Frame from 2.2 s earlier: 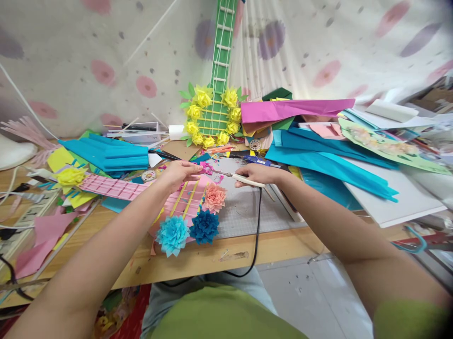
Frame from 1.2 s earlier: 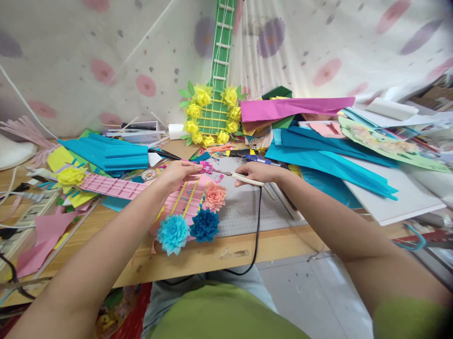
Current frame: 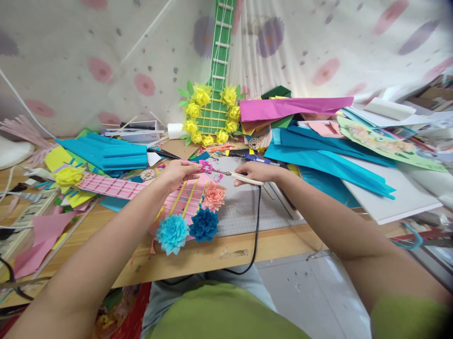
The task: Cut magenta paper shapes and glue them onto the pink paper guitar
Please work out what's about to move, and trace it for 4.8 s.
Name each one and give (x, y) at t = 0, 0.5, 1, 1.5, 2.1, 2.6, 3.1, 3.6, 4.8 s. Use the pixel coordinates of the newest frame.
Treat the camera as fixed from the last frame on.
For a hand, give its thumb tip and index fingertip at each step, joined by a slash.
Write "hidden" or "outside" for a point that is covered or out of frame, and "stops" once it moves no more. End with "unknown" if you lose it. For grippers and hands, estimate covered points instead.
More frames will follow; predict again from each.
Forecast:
white-handled scissors: (236, 175) (238, 176) (237, 176) (236, 175) (238, 176) (237, 175) (235, 174) (234, 174) (227, 181)
left hand: (204, 167)/(201, 167) (202, 166)/(199, 166) (202, 166)/(199, 167) (203, 167)/(200, 167) (202, 166)/(200, 167) (201, 166)/(199, 166) (200, 164)/(199, 166) (200, 165)/(199, 166) (205, 182)/(200, 183)
right hand: (233, 186)/(243, 183) (234, 186)/(245, 183) (232, 187)/(241, 184) (233, 187)/(239, 185) (235, 187)/(242, 185) (233, 187)/(240, 185) (231, 186)/(239, 183) (231, 184)/(242, 181) (210, 178)/(208, 169)

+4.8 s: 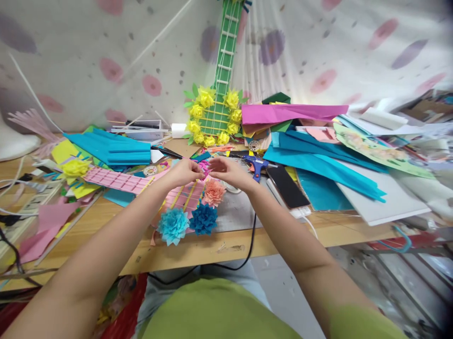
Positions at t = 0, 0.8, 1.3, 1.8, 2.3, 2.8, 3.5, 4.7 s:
blue hot glue gun: (257, 166) (257, 166) (257, 166) (257, 166) (254, 163) (253, 161) (233, 148) (214, 156)
small magenta paper piece: (204, 168) (202, 168) (199, 160) (198, 158) (192, 163) (195, 164) (187, 164) (186, 164)
left hand: (206, 178)/(202, 179) (201, 180)/(200, 170) (199, 157)/(197, 158) (197, 155)/(196, 158) (195, 161)/(193, 165) (197, 164)/(196, 167) (193, 166)/(191, 169) (193, 167)/(188, 169)
right hand: (211, 174)/(210, 166) (208, 168)/(212, 161) (201, 159)/(208, 159) (214, 155)/(219, 155) (251, 173)/(259, 166) (257, 167)/(262, 162) (235, 168)/(237, 160) (216, 169)/(223, 174)

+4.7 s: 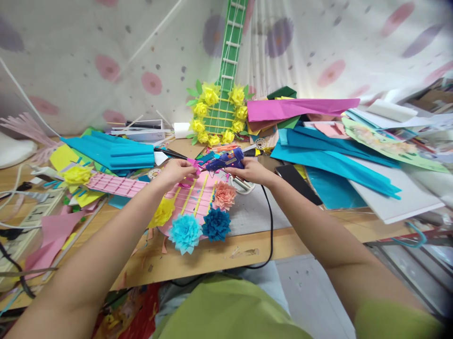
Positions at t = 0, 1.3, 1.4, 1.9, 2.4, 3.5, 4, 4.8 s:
blue hot glue gun: (228, 159) (226, 154) (228, 152) (230, 153) (227, 154) (230, 158) (238, 150) (252, 160)
small magenta paper piece: (194, 167) (195, 169) (195, 169) (197, 168) (197, 169) (196, 167) (195, 167) (208, 163)
left hand: (202, 170)/(196, 172) (203, 176)/(198, 177) (202, 176)/(199, 176) (201, 172)/(199, 172) (201, 173)/(199, 174) (200, 171)/(198, 172) (199, 169)/(196, 171) (208, 159)/(203, 162)
right hand: (227, 171)/(233, 175) (224, 164)/(233, 168) (227, 162)/(236, 169) (229, 164)/(238, 172) (226, 165)/(235, 170) (229, 169)/(239, 171) (236, 160)/(240, 166) (252, 170)/(261, 164)

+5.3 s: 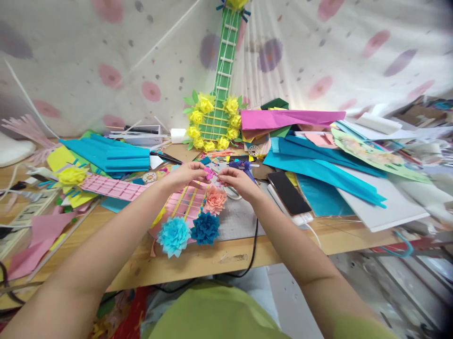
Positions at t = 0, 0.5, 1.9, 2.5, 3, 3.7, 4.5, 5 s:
right hand: (220, 179)/(220, 177) (213, 180)/(216, 174) (210, 178)/(218, 169) (209, 176)/(218, 169) (210, 174)/(219, 170) (211, 174)/(220, 168) (221, 170)/(222, 173) (216, 178)/(212, 179)

